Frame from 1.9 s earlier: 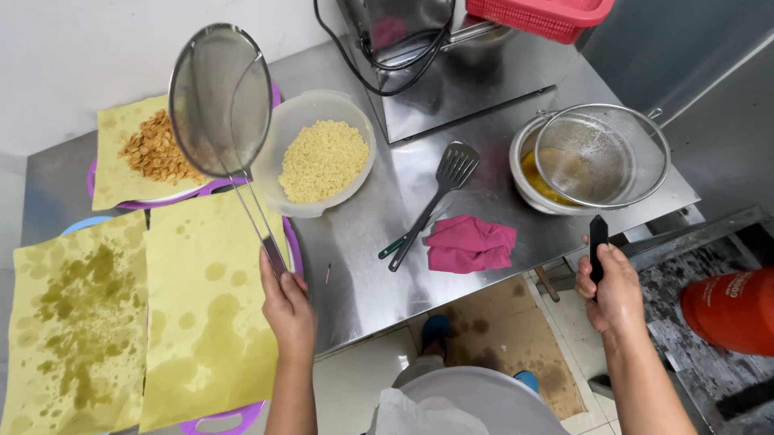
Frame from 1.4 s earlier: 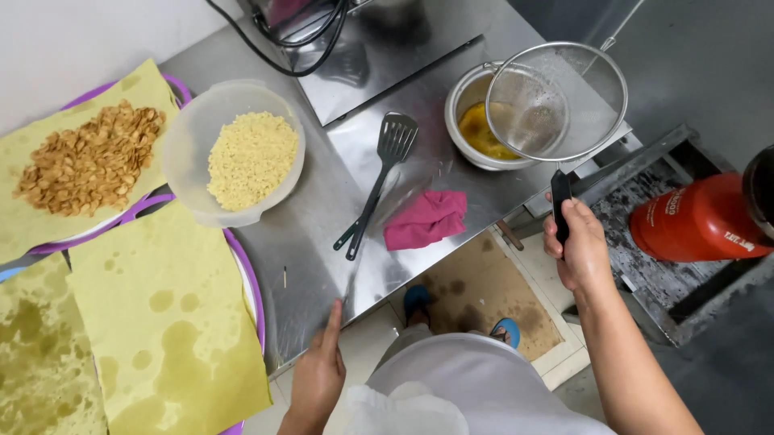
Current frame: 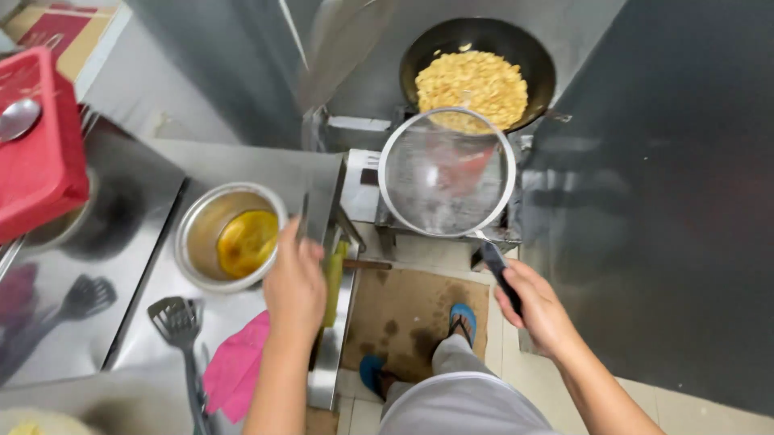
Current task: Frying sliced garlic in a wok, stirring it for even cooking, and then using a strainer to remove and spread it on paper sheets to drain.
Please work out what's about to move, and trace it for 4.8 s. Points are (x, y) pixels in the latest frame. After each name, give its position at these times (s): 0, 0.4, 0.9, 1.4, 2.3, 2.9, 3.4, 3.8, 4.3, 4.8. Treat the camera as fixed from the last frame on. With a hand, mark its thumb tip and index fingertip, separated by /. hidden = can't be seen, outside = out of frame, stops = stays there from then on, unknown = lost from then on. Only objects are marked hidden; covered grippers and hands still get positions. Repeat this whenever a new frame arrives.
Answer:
flat metal mesh skimmer: (342, 48) (461, 2) (493, 28) (452, 47) (476, 76) (508, 6) outside outside (453, 18) (466, 92)
mesh strainer with black handle: (446, 173) (621, 136) (624, 122) (614, 116) (618, 87) (519, 50) (523, 55) (515, 55) (551, 55) (555, 52)
batch of fried garlic slices: (472, 88) (472, 88) (472, 88) (474, 96) (487, 94) (500, 54) (497, 80) (491, 84) (532, 85) (535, 84)
left hand: (303, 248)/(298, 221) (385, 86)/(393, 48) (393, 98)/(417, 67) (373, 101)/(394, 86) (413, 133)/(412, 125) (413, 94)/(422, 69) (400, 100)/(425, 65) (393, 97)/(411, 65) (381, 90)/(396, 61) (397, 119)/(402, 119)
right hand: (504, 269)/(498, 289) (655, 243)/(623, 237) (653, 221)/(623, 217) (632, 211)/(606, 208) (631, 192)/(614, 183) (542, 131)/(530, 126) (542, 134)/(531, 128) (539, 138)/(528, 132) (575, 136)/(563, 131) (581, 135)/(568, 129)

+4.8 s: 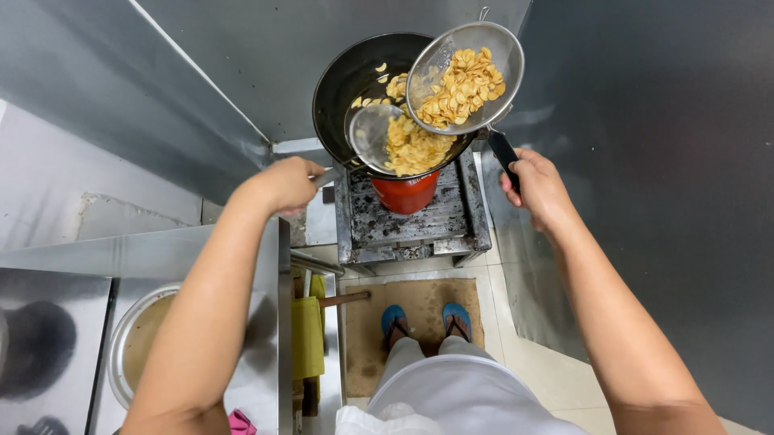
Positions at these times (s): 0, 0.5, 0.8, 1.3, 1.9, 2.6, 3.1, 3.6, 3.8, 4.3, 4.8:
flat metal mesh skimmer: (382, 138) (403, 122) (359, 104) (385, 42) (351, 39) (376, 101) (400, 111) (374, 45) (391, 44) (371, 28) (349, 62)
mesh strainer with black handle: (466, 79) (492, 65) (486, 60) (415, 85) (434, 77) (463, 60) (484, 57) (442, 79) (422, 86) (433, 86) (458, 71)
batch of fried garlic slices: (463, 89) (487, 75) (486, 70) (411, 86) (433, 88) (457, 73) (478, 69) (440, 89) (416, 88) (427, 92) (452, 80)
left hand: (313, 188)/(321, 180) (341, 198)/(343, 183) (303, 195)/(304, 177) (300, 180)/(311, 142) (276, 167)/(284, 125) (343, 188)/(343, 167) (351, 198)/(349, 183) (302, 191)/(302, 157) (308, 191)/(313, 152) (289, 175)/(295, 134) (286, 154)/(294, 118)
right hand: (513, 165)/(499, 156) (534, 162)/(520, 150) (523, 158)/(508, 154) (462, 162)/(449, 156) (483, 153)/(469, 147) (513, 145)/(496, 139) (531, 150)/(517, 139) (485, 159)/(472, 154) (468, 162)/(455, 156) (478, 160)/(467, 153) (508, 153)/(493, 144)

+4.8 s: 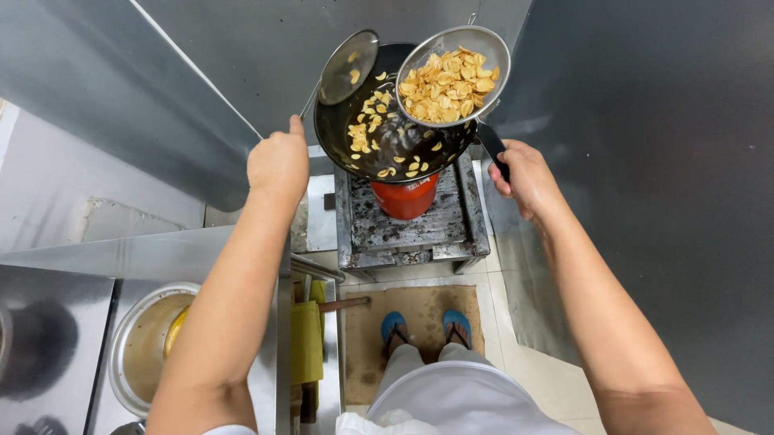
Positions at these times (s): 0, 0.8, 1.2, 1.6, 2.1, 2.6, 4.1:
flat metal mesh skimmer: (348, 68) (419, 122) (375, 89) (408, 60) (421, 87) (399, 56) (405, 130)
mesh strainer with black handle: (452, 76) (473, 56) (472, 78) (431, 96) (419, 99) (424, 94) (457, 52)
batch of fried garlic slices: (447, 86) (465, 66) (467, 87) (427, 103) (413, 113) (420, 102) (448, 59)
left hand: (286, 156)/(295, 121) (364, 190)/(362, 180) (322, 188)/(317, 176) (334, 202)/(338, 177) (362, 216)/(367, 193) (342, 207)/(342, 180) (332, 215)/(345, 197)
right hand: (501, 155)/(487, 147) (524, 144)/(510, 136) (514, 160)/(502, 151) (476, 171)/(465, 162) (467, 176)/(454, 166) (473, 170)/(462, 160) (518, 137)/(502, 126)

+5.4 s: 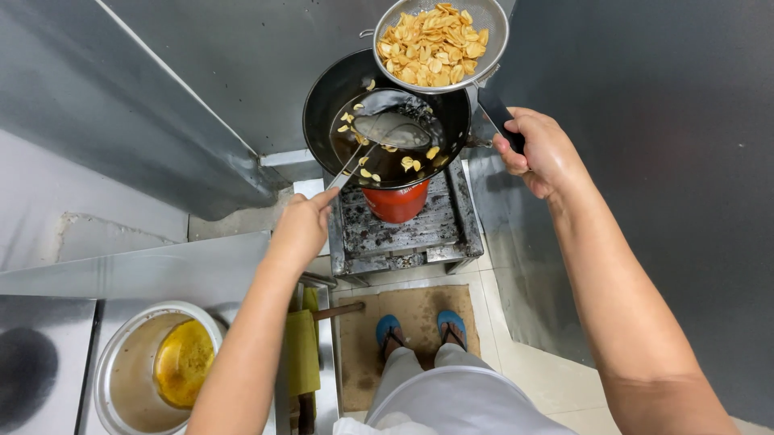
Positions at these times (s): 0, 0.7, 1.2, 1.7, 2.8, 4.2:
flat metal mesh skimmer: (391, 130) (366, 154) (353, 125) (344, 66) (407, 129) (403, 58)
mesh strainer with black handle: (440, 40) (439, 50) (433, 49) (428, 34) (438, 49) (409, 99)
batch of fried garlic slices: (432, 46) (430, 55) (425, 53) (419, 40) (431, 54) (404, 110)
left hand: (326, 210)/(337, 193) (230, 140)/(271, 149) (234, 92)/(288, 109) (215, 112)/(264, 85) (314, 192)/(328, 183) (345, 222)/(349, 194)
right hand: (507, 126)/(491, 113) (511, 136)/(501, 141) (504, 129)/(490, 131) (495, 117)/(484, 122) (504, 133)/(486, 124) (461, 175)/(448, 166)

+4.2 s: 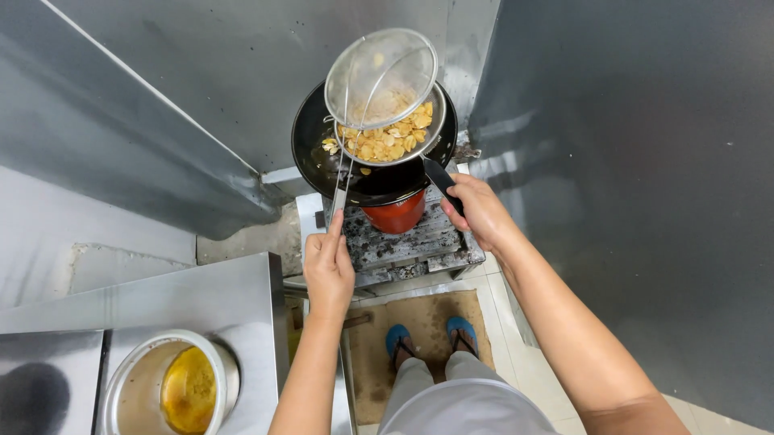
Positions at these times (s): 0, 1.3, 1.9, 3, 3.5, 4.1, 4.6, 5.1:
flat metal mesh skimmer: (381, 79) (313, 109) (378, 131) (311, 102) (334, 143) (375, 129) (312, 89) (391, 110)
mesh strainer with black handle: (391, 117) (400, 71) (411, 70) (405, 78) (412, 76) (434, 82) (418, 120) (391, 122)
batch of fried garlic slices: (386, 128) (395, 74) (406, 72) (399, 81) (408, 78) (428, 84) (416, 121) (386, 132)
left hand: (336, 243)/(337, 215) (281, 217)/(280, 180) (360, 220)/(355, 197) (288, 222)/(280, 183) (316, 219)/(315, 204) (362, 217)/(356, 201) (316, 242)/(304, 209) (362, 259)/(364, 226)
right hand: (448, 189)/(435, 180) (470, 153)/(457, 143) (481, 154)/(467, 144) (474, 160)/(460, 151) (481, 159)/(465, 151) (497, 166)/(482, 157) (474, 189)/(461, 184) (448, 195)/(435, 186)

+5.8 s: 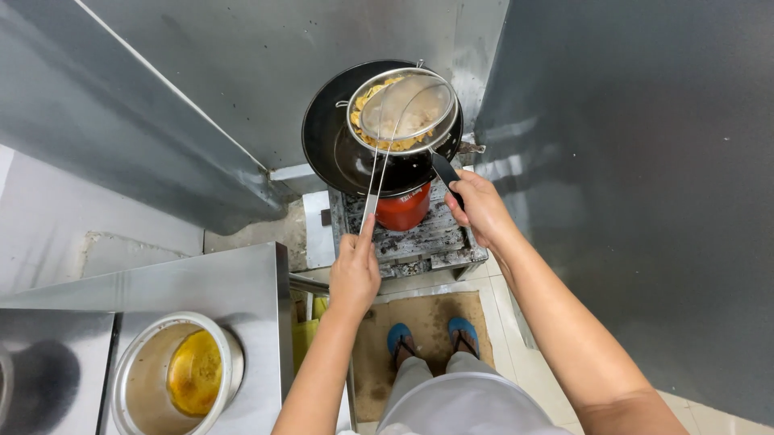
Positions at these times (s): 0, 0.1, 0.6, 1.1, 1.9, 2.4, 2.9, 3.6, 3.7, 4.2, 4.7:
flat metal mesh skimmer: (406, 106) (401, 95) (356, 64) (370, 74) (327, 50) (360, 62) (351, 61) (395, 85) (401, 93) (404, 95) (399, 86)
mesh strainer with black handle: (402, 111) (404, 109) (393, 119) (388, 114) (388, 101) (394, 110) (396, 111) (392, 110) (393, 108) (389, 112) (391, 115)
left hand: (369, 247)/(373, 216) (364, 250)/(363, 218) (338, 266)/(332, 230) (341, 265)/(337, 230) (329, 263)/(319, 227) (344, 254)/(338, 220) (341, 252)/(334, 215) (345, 259)/(349, 219) (347, 266)/(351, 225) (330, 262)/(339, 216) (331, 254)/(336, 211)
right hand: (451, 184)/(441, 176) (452, 184)/(442, 175) (446, 198)/(440, 199) (444, 186)/(436, 185) (438, 186)/(428, 178) (441, 187)/(433, 180) (445, 180)/(438, 175) (448, 183)/(439, 177) (446, 180)/(438, 174) (446, 186)/(438, 178) (449, 190)/(440, 182)

